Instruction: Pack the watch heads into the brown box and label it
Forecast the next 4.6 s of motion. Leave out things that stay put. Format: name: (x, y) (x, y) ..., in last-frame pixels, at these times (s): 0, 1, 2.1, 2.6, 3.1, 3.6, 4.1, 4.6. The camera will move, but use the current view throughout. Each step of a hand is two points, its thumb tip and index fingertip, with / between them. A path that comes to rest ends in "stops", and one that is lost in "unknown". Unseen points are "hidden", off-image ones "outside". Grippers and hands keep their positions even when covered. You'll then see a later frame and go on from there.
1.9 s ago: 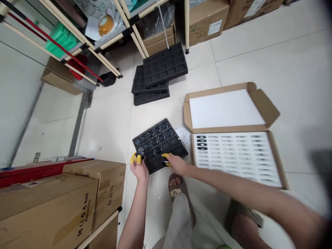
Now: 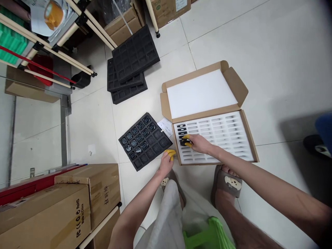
black watch head: (139, 150) (139, 150) (147, 154) (187, 145) (187, 148) stops
black watch head: (145, 145) (145, 145) (154, 136) (214, 155) (204, 153) (186, 150) stops
black marker pen: hidden (186, 149) hidden (230, 152) (218, 150) (192, 151) (186, 157) (181, 133)
left hand: (170, 157)/(176, 154) (148, 162)/(151, 157) (147, 153)/(144, 149) (185, 147)/(188, 143) (185, 151)/(187, 149) (173, 155)/(176, 152) (172, 168)/(177, 166) (171, 170)/(175, 169)
right hand: (187, 143)/(184, 139) (191, 147)/(187, 147) (156, 139)/(156, 134) (218, 156)/(218, 152) (208, 153)/(209, 149) (188, 151)/(187, 147) (191, 155)/(190, 156) (184, 135)/(180, 127)

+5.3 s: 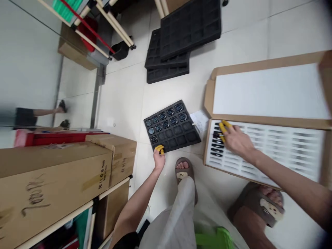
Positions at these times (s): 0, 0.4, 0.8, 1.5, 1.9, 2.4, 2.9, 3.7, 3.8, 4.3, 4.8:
black watch head: (154, 139) (152, 140) (166, 143) (221, 157) (221, 160) (216, 158) stops
black watch head: (183, 117) (183, 117) (180, 118) (249, 171) (236, 168) (226, 166) (218, 163) (212, 161) (211, 161) (215, 162) (215, 162)
black marker pen: hidden hidden hidden (270, 174) (252, 171) (238, 170) (229, 172) (216, 175) (216, 174) (213, 169) hidden
left hand: (161, 152)/(163, 147) (156, 139)/(152, 138) (167, 143)/(164, 140) (216, 157)/(221, 155) (215, 162)/(217, 162) (210, 161)/(213, 160) (196, 160)/(207, 157) (195, 163)/(205, 158) (195, 163)/(205, 158) (198, 169)/(210, 164) (198, 164)/(207, 157)
right hand: (221, 136)/(219, 128) (188, 123)/(187, 120) (182, 120)/(182, 116) (255, 172)/(253, 170) (247, 173)/(245, 169) (234, 170)/(230, 165) (225, 168)/(219, 163) (222, 169)/(214, 168) (222, 169)/(214, 168) (222, 168)/(216, 167) (222, 137)/(216, 132)

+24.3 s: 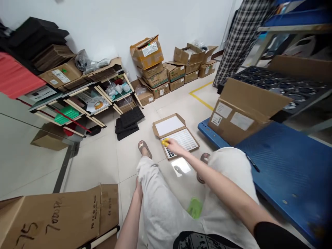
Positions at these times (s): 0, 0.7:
left hand: (145, 170)/(146, 176) (142, 200)/(142, 205)
right hand: (165, 144)/(163, 145) (152, 183)/(152, 178)

